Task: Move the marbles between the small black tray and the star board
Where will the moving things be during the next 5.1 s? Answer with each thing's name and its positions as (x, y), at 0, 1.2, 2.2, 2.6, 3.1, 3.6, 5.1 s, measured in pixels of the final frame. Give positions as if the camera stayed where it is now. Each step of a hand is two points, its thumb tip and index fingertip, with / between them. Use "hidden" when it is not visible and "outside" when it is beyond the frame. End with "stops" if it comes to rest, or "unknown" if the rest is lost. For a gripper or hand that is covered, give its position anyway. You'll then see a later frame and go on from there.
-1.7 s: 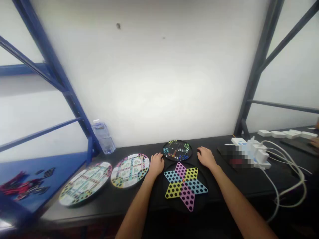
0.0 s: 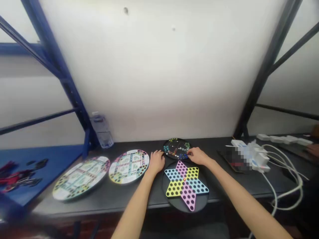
right hand: (189, 156)/(187, 155) (186, 151)/(190, 152) (196, 144)/(196, 148) (184, 158)/(187, 156) (185, 156)/(187, 156) (189, 145)/(193, 151) (180, 152)/(184, 154)

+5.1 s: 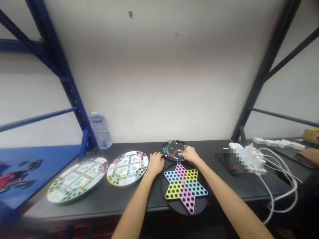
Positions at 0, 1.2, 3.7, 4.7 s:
right hand: (180, 154)/(184, 156) (181, 149)/(183, 155) (180, 153)/(184, 162) (189, 163)/(188, 160)

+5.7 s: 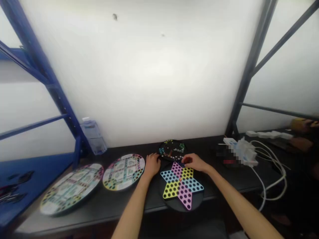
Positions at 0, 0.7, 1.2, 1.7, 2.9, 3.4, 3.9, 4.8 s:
bunch of dark blue marbles: (184, 163) (183, 164) (165, 170) stops
left hand: (158, 159)/(161, 155) (159, 159)/(161, 156) (159, 159)/(161, 155) (163, 171)/(166, 170) (156, 195)/(161, 186) stops
right hand: (186, 166)/(183, 164) (183, 164)/(184, 165) (194, 168)/(195, 168) (199, 176)/(201, 179) (183, 158)/(181, 158) (187, 156)/(185, 158) (187, 154)/(188, 155) (189, 152)/(188, 152)

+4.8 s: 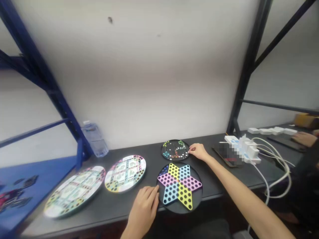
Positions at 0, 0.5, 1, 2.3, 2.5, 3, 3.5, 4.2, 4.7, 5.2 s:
bunch of red marbles: (176, 153) (176, 153) (176, 153) (176, 153) (176, 153) hidden hidden (179, 148) stops
right hand: (190, 151)/(189, 152) (191, 150)/(189, 150) (179, 156)/(181, 155) (177, 153)/(181, 155) (178, 154)/(180, 155) (179, 153)/(180, 153) (178, 145)/(182, 149) (182, 143)/(183, 147) (175, 148)/(180, 152) unknown

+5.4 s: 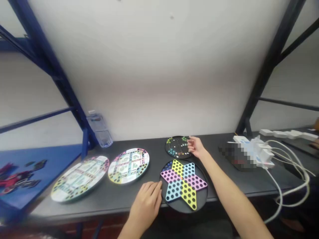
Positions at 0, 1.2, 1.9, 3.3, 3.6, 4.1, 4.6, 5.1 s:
bunch of red marbles: (190, 146) (195, 146) (180, 151) hidden hidden hidden (179, 155) (184, 158)
left hand: (159, 193)/(165, 184) (160, 193)/(165, 183) (160, 193)/(165, 183) (160, 193)/(165, 184) (160, 194)/(165, 183) (160, 193)/(165, 183) (160, 193)/(165, 183) (168, 178)/(172, 172)
right hand: (189, 137)/(189, 142) (194, 137)/(195, 139) (179, 153)/(179, 152) unknown

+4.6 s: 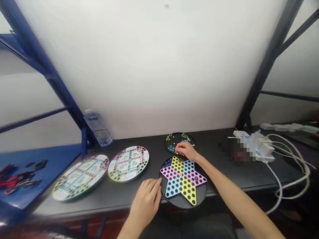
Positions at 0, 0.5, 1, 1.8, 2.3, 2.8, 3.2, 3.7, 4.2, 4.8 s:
bunch of red marbles: (178, 151) (183, 155) (194, 177) (189, 155) hidden hidden hidden hidden hidden hidden
left hand: (159, 189)/(164, 180) (167, 175)/(171, 168) (182, 161)/(183, 161) (177, 156)/(180, 155) (165, 152)/(167, 151) (166, 147)/(168, 145) (169, 148)/(171, 150) (173, 151)/(174, 155) (175, 151)/(175, 156) (171, 147)/(171, 153)
right hand: (177, 149)/(178, 153) (186, 157)/(182, 156) (194, 186)/(192, 182) (190, 156)/(187, 155) (198, 143)/(197, 143) (194, 146)/(196, 144) (196, 143)/(198, 142) (194, 138)/(197, 140) (189, 142)/(189, 141) (184, 153)/(183, 152)

